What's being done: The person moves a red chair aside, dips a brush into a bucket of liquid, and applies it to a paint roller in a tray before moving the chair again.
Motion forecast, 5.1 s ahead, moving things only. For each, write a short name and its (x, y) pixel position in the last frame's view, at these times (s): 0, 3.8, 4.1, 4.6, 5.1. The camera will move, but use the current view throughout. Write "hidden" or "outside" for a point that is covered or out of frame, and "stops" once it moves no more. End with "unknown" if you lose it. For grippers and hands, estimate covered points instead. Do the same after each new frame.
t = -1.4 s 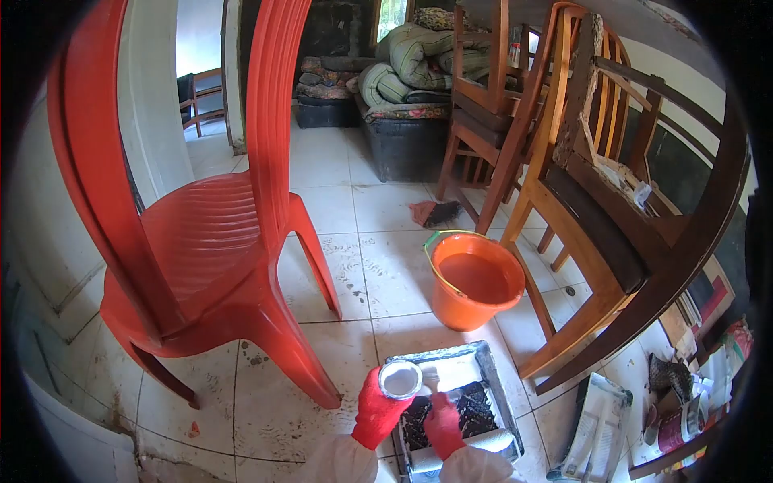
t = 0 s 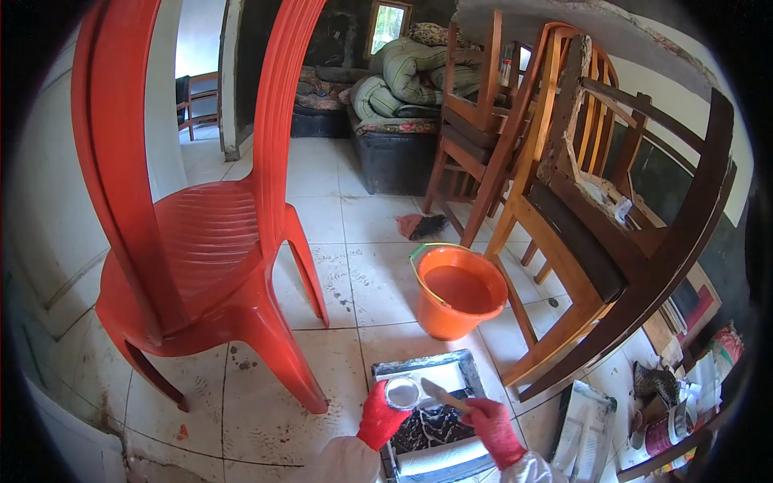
red plastic chair: (203, 251) hidden (267, 57) (274, 64) (278, 87)
small paint cup: (402, 394) hidden hidden (110, 13) hidden
small paintbrush: (444, 396) hidden hidden (110, 15) hidden

